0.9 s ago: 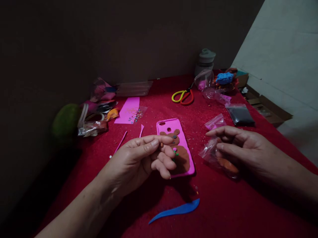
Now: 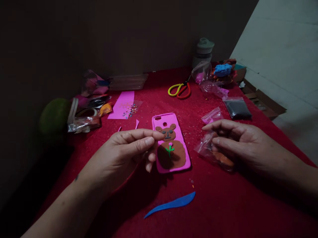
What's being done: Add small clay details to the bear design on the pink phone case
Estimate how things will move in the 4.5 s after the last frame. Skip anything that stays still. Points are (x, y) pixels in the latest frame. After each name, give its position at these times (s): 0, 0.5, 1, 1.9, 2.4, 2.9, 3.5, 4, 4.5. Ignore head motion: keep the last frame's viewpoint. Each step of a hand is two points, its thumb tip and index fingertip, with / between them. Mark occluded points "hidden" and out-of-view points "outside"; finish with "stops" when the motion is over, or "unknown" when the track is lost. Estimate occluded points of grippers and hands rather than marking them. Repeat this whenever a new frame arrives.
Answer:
clear bag of brown clay: (215, 152) (216, 152) (215, 152) (211, 149) (211, 147) (210, 147) stops
small brown clay piece: (158, 144) (159, 147) (162, 145) (163, 154) hidden hidden hidden hidden (167, 152)
left hand: (158, 141)/(164, 138) (166, 151)/(168, 146) (165, 152)/(168, 150) (162, 158)/(167, 156) (164, 154)/(168, 151) (166, 150)/(169, 150) (164, 150)/(163, 153) (166, 149)/(162, 159) (163, 149)/(161, 157)

